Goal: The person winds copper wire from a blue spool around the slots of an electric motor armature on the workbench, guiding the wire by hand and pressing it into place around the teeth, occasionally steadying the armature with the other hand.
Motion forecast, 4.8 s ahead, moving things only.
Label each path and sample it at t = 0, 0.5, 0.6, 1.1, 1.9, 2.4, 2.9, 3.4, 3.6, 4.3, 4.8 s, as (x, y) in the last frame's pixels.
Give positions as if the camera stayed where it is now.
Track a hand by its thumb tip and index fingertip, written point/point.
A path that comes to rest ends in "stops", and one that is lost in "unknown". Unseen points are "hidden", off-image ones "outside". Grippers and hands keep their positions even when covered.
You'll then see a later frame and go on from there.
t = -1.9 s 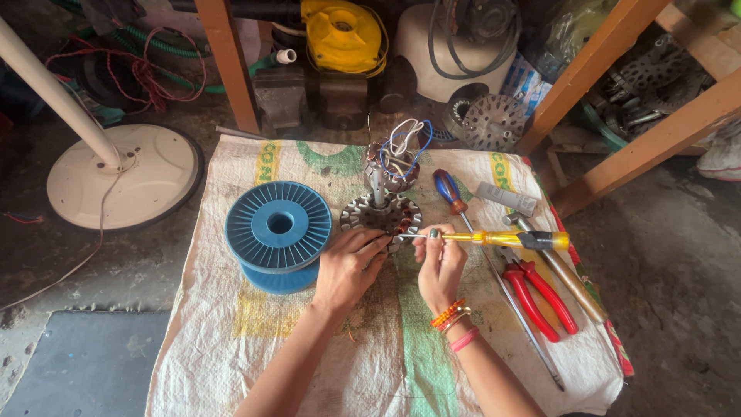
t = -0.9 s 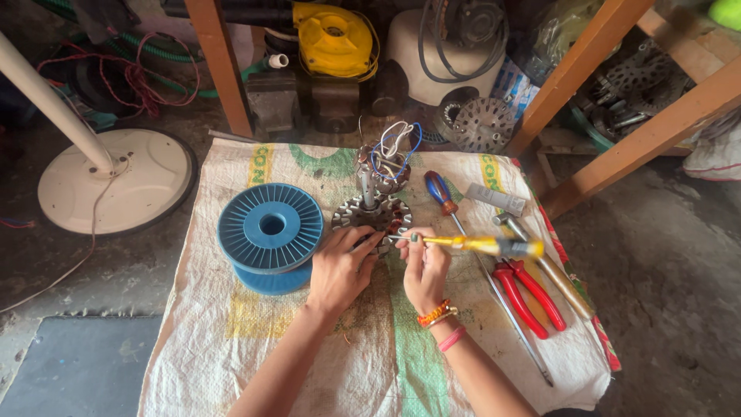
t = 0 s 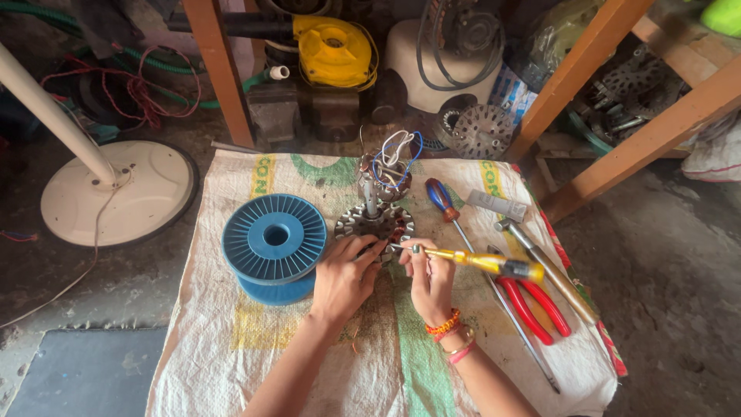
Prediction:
yellow-handled screwdriver: (477, 259) (473, 219) (487, 215) (466, 222) stops
left hand: (373, 265)/(382, 242) (373, 265)/(381, 242) (372, 266)/(381, 242) (370, 267)/(366, 247) (279, 302)/(269, 292) (405, 298)/(389, 259) (336, 290)/(343, 295) (100, 338)/(94, 351) (146, 315)/(146, 319) (106, 338)/(61, 312) (368, 244)/(367, 250)
right hand: (416, 248)/(403, 247) (415, 231)/(401, 237) (431, 229)/(416, 236) (486, 250)/(496, 259) (411, 273)/(415, 265) (443, 263)/(450, 259) (450, 246)/(451, 238) (453, 254)/(447, 244) (450, 255)/(444, 242) (451, 257)/(446, 235) (419, 262)/(428, 218)

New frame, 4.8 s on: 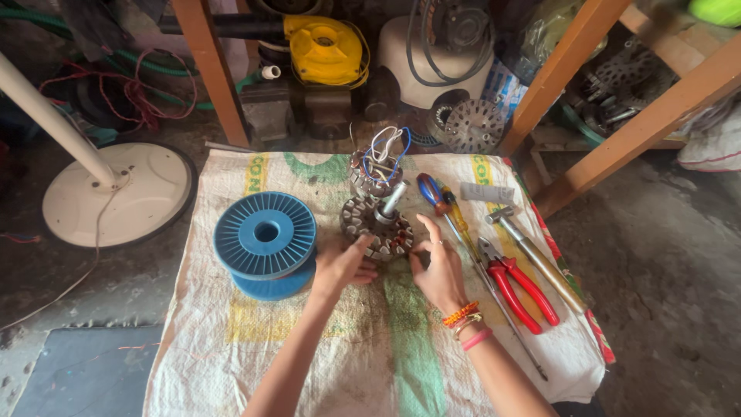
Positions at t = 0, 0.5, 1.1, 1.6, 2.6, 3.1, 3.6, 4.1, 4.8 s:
right hand: (415, 257)/(423, 214) (430, 241)/(440, 217) (406, 274)/(398, 259) (396, 262)/(412, 233) (439, 251)/(443, 221) (406, 248)/(404, 224) (413, 247)/(410, 231) (394, 270)/(406, 234) (427, 254)/(451, 223)

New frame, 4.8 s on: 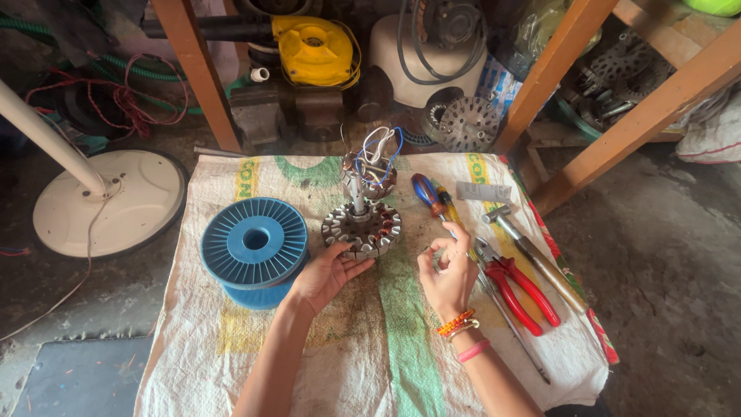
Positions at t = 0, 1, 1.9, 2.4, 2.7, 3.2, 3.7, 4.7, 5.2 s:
left hand: (347, 242)/(361, 240) (355, 249)/(364, 243) (358, 250)/(368, 244) (347, 242)/(361, 240) (354, 247)/(363, 241) (359, 252)/(367, 245) (360, 253)/(367, 242) (351, 245)/(364, 245) (353, 246)/(363, 245)
right hand: (426, 254)/(448, 223) (412, 252)/(422, 220) (392, 274)/(394, 254) (423, 255)/(436, 239) (435, 249)/(450, 241) (425, 247)/(444, 219) (399, 260)/(400, 234) (391, 274)/(396, 241) (426, 252)/(444, 232)

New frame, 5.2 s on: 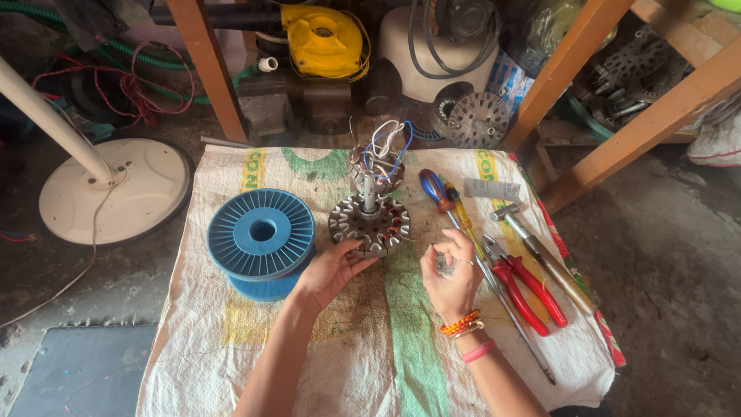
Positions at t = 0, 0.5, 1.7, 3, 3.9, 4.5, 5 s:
right hand: (430, 248)/(449, 229) (427, 244)/(443, 216) (396, 271)/(399, 236) (415, 249)/(430, 216) (396, 268)/(400, 240) (426, 250)/(444, 220) (436, 244)/(458, 216)

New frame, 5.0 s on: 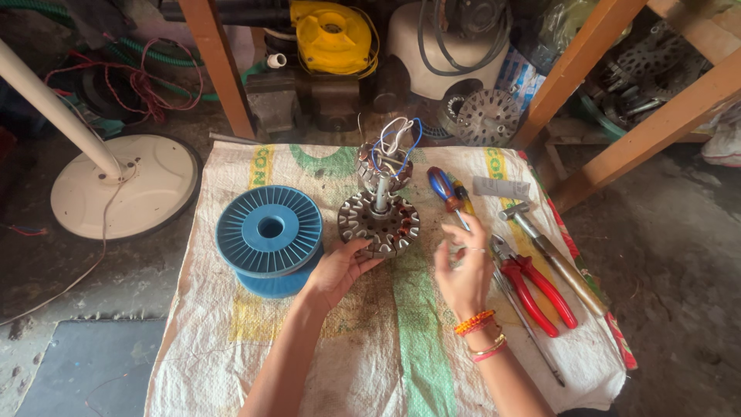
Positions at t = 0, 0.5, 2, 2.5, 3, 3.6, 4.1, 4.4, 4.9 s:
blue spool of copper wire: (271, 240) (271, 240) (271, 240) (271, 240) (271, 240) (279, 236) (282, 235) (283, 238) (310, 274)
left hand: (365, 240)/(375, 238) (364, 242)/(375, 238) (367, 241)/(373, 238) (358, 233)/(368, 232) (344, 260)/(332, 244) (236, 233)/(236, 210) (265, 246)/(277, 272) (261, 248)/(272, 272) (265, 240)/(282, 261)
right hand: (443, 242)/(466, 215) (408, 258)/(416, 234) (409, 259)/(419, 228) (425, 251)/(434, 230) (451, 235)/(469, 209) (354, 274)/(366, 237) (281, 286)/(311, 255) (270, 309)/(303, 275) (363, 259)/(346, 205)

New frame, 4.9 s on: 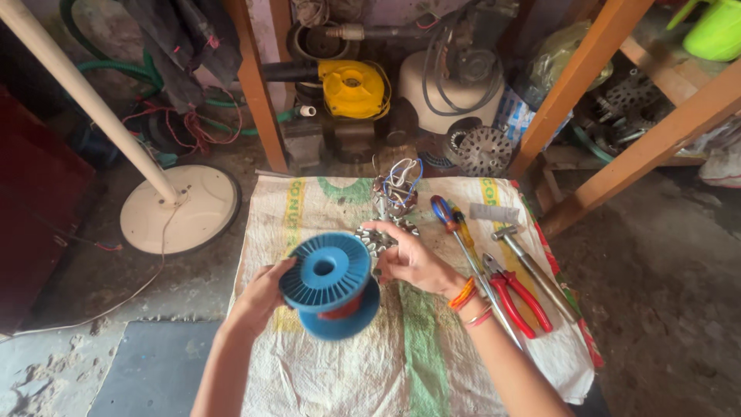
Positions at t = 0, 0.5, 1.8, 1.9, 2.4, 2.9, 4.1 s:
blue spool of copper wire: (331, 285) (315, 221) (291, 216) (292, 233) (355, 290) (301, 206) (310, 254)
left hand: (294, 256)/(308, 274) (294, 258)/(301, 249) (278, 239)/(283, 227) (266, 242)/(281, 238) (304, 265)/(313, 265) (289, 222)/(293, 213) (274, 237)/(289, 241)
right hand: (376, 272)/(363, 226) (347, 283)/(356, 245) (358, 276)/(371, 238) (365, 264)/(374, 225) (363, 252)/(367, 223) (362, 276)/(367, 257) (397, 254)/(404, 212)

